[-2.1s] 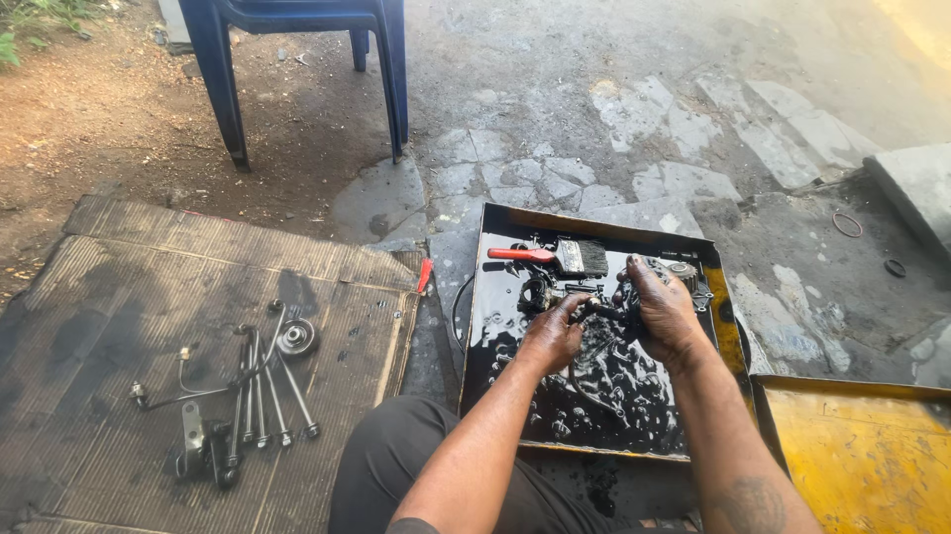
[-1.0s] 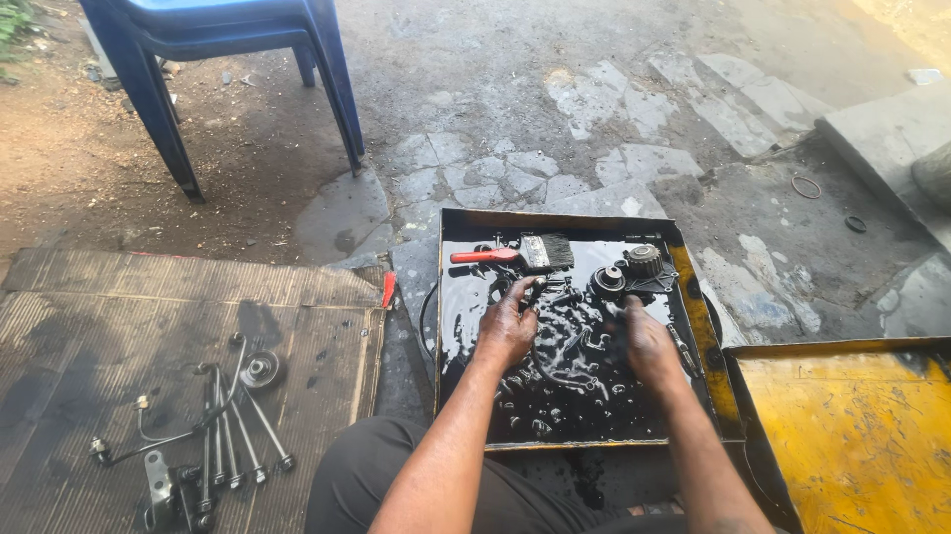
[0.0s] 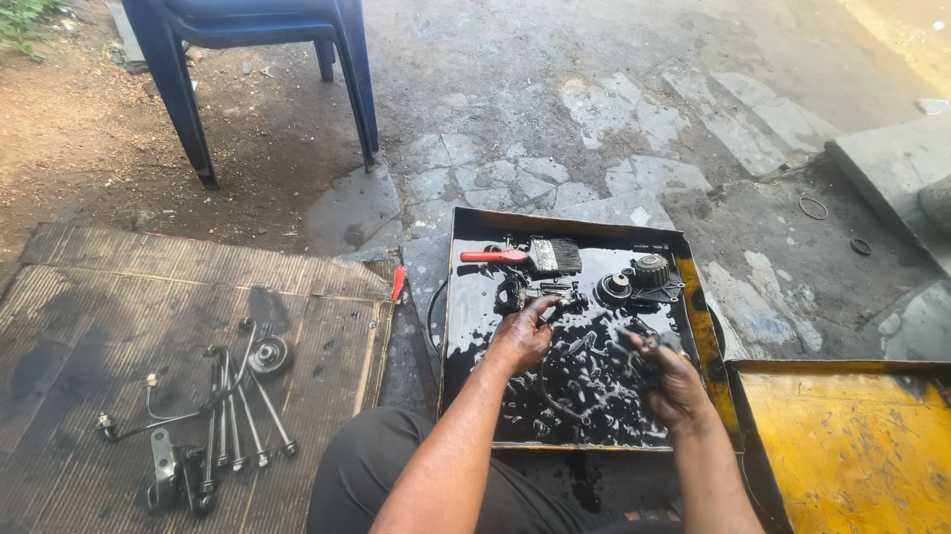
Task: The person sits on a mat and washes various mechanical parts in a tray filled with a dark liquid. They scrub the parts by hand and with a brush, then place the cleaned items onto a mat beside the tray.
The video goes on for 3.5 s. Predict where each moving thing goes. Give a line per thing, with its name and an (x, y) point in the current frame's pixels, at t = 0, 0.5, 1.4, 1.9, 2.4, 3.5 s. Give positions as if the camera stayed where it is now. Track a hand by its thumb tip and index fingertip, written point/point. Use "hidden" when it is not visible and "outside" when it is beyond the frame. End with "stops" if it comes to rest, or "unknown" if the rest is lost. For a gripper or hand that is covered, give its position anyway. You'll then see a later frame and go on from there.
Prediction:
curved metal pipe: (548, 395) (551, 397) (545, 394) (537, 371) hidden (569, 287)
dark oily rag: (649, 366) (615, 281) (611, 278) (652, 297) (662, 383) (669, 400)
water pump with toothed pulley: (654, 276) (654, 276) (654, 276) (654, 276) (654, 276) (684, 269)
left hand: (548, 331)/(559, 302) (547, 331)/(560, 297) (546, 328)/(561, 300) (547, 309)/(566, 282) (565, 297)/(600, 276) (552, 272)/(577, 241)
right hand: (645, 345)/(648, 347) (599, 280)/(601, 271) (594, 279)/(594, 271) (635, 291)/(633, 283) (655, 364)/(645, 362) (699, 277)/(699, 291)

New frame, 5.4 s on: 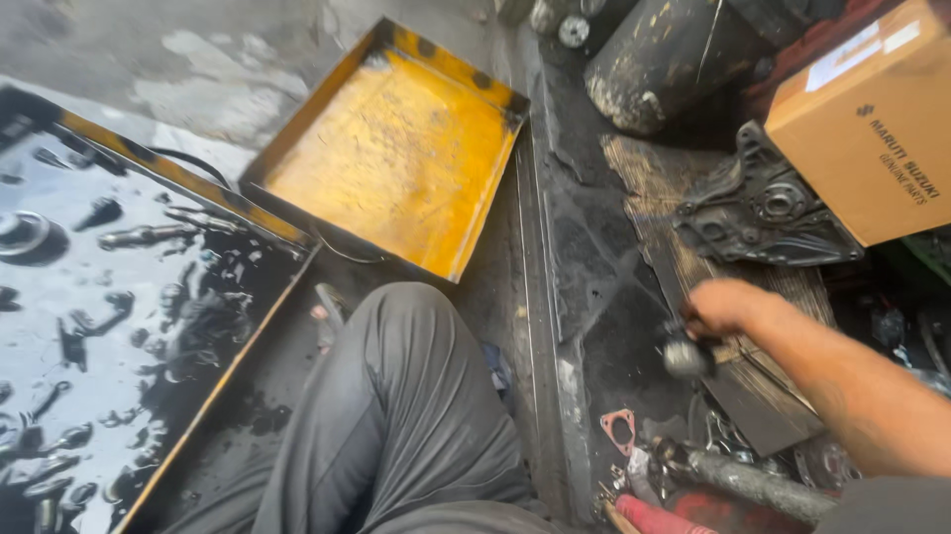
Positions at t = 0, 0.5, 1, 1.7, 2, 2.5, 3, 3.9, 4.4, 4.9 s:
curved metal pipe: hidden hidden hidden outside outside (4, 493) (26, 482) outside outside outside
dark oily rag: (186, 326) (186, 326) (186, 326) (186, 326) (236, 355) (159, 349) (154, 408) (228, 339) (242, 326) (240, 321)
water pump with toothed pulley: (687, 350) (724, 438) hidden hidden hidden hidden hidden hidden hidden hidden
right hand: (690, 332)/(692, 323) (761, 467)/(760, 454) (688, 387)/(700, 372) (267, 292)/(260, 269) (259, 363)/(225, 325) (195, 349)/(170, 336) (180, 422)/(146, 411) (244, 363)/(214, 325) (255, 350)/(238, 321) (273, 365)/(224, 310)

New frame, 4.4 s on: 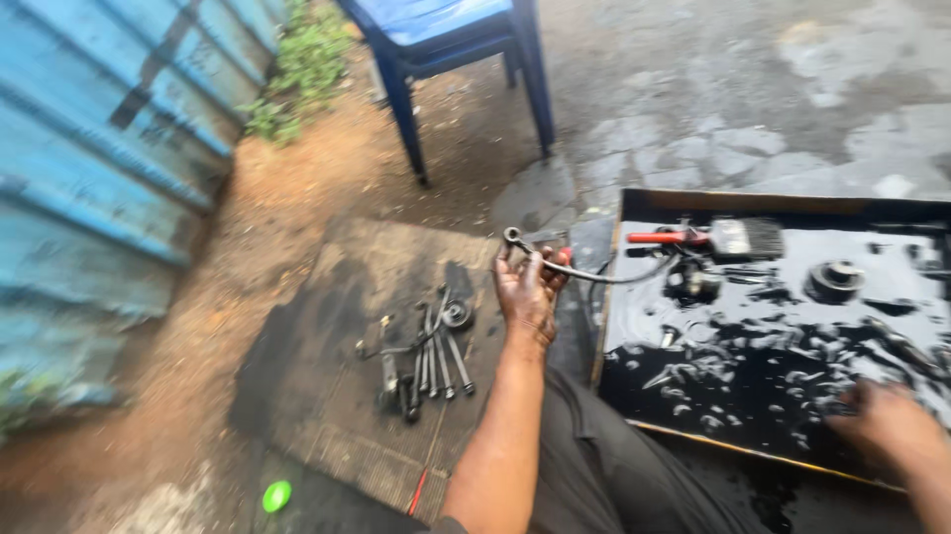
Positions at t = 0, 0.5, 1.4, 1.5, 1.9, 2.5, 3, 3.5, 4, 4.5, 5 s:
curved metal pipe: (594, 277) (471, 388) (493, 374) stops
dark oily rag: (853, 400) (864, 398) (885, 394) (881, 395) (863, 401) (838, 410) (920, 421) (744, 354) (753, 356) (790, 360) (805, 353)
handful of bolts and small parts: hidden hidden hidden hidden (795, 390) (730, 339) (725, 366) (725, 348) (723, 345) (756, 378) (754, 375)
left hand: (538, 260)/(513, 244) (430, 399)/(407, 394) (741, 374)/(707, 310) (776, 387)/(746, 320) (776, 427)/(803, 377) (744, 349)/(753, 326) (715, 315)/(745, 326) (719, 318)/(765, 342) (714, 304)/(734, 299) (751, 343)/(784, 348) (766, 363)/(772, 369)
right hand: (828, 422)/(851, 392) (821, 446)/(860, 376) (865, 406)/(915, 371) (849, 414)/(899, 374) (822, 441)/(820, 398) (828, 436)/(830, 389) (909, 447)/(935, 414) (748, 373)/(745, 332) (769, 410)/(755, 385) (783, 370)/(820, 328) (812, 378)/(836, 323)

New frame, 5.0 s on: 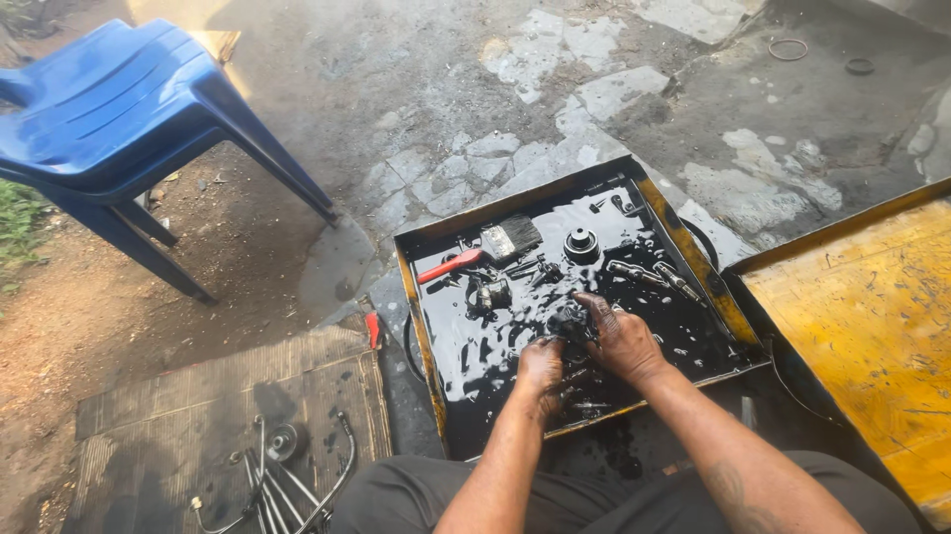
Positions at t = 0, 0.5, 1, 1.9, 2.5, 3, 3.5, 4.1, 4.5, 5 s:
dark oily rag: (572, 325) (619, 317) (578, 332) (671, 359) stops
small conical metal fitting: hidden hidden hidden hidden hidden hidden (555, 363) (341, 364) (300, 433) (300, 433)
handful of bolts and small parts: (553, 356) (538, 330) (566, 351) (456, 325) (474, 331) (469, 340) (468, 359) stops
left hand: (561, 339)/(567, 341) (558, 331)/(551, 320) (579, 355)/(578, 345) (466, 320)/(466, 313) (488, 342)/(482, 329) (484, 347)/(475, 335) (553, 370)/(558, 348) (345, 370)/(340, 358) (302, 388)/(290, 367) (512, 432)/(513, 351)
right hand: (589, 339)/(580, 291) (614, 287)/(609, 299) (578, 308)/(569, 317) (521, 398)/(506, 372) (579, 413)/(546, 343) (580, 393)/(591, 380) (577, 363)/(575, 365) (614, 360)/(624, 309) (620, 385)/(625, 345) (606, 367)/(598, 351)

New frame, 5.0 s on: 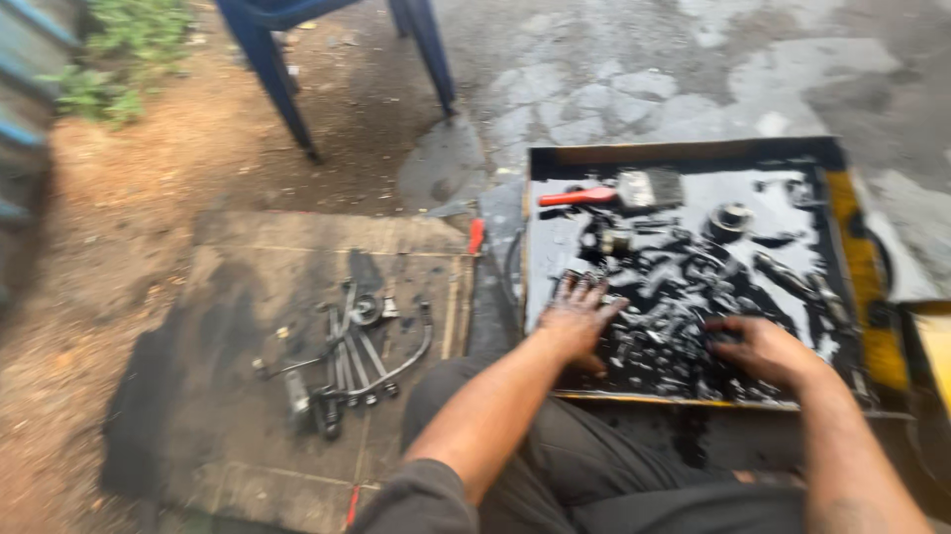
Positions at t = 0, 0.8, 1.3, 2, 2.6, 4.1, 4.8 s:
handful of bolts and small parts: (582, 294) (711, 342) (687, 316) (673, 330) (602, 287) (556, 260) (600, 302)
left hand: (596, 377)/(623, 299) (699, 394)/(741, 359) (704, 365)/(701, 339) (658, 365)/(668, 316) (597, 311)/(594, 278) (575, 271)/(570, 259) (603, 321)/(604, 316)
right hand: (716, 349)/(709, 330) (754, 331)/(761, 308) (745, 357)/(752, 325) (671, 344)/(674, 315) (644, 341)/(640, 298) (643, 339)/(660, 301) (646, 308)/(648, 262)

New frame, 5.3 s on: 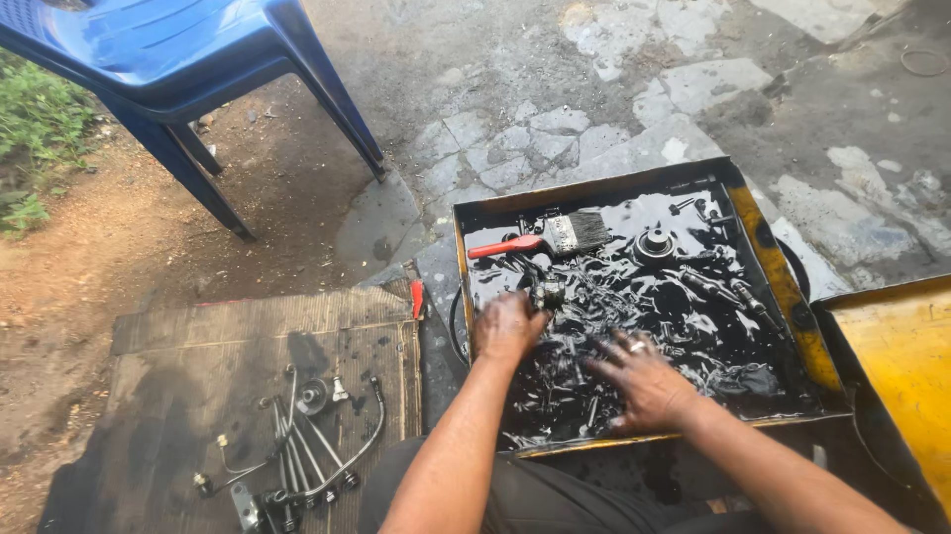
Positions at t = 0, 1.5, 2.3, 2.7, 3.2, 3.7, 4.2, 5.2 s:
handful of bolts and small parts: (520, 311) (535, 340) (558, 346) (611, 364) (619, 381) (610, 367) (622, 355) (621, 360)
left hand: (547, 321)/(525, 308) (543, 351)/(541, 338) (572, 364)/(562, 342) (612, 397)/(623, 360) (592, 383)/(592, 379) (590, 376)/(577, 362) (597, 383)/(594, 354) (596, 331)/(599, 350)
right hand: (593, 427)/(582, 361) (594, 373)/(580, 340) (613, 334)/(618, 328) (640, 327)/(633, 335) (640, 417)/(635, 359) (626, 379)/(635, 351) (642, 358)/(645, 358) (637, 370)/(672, 319)

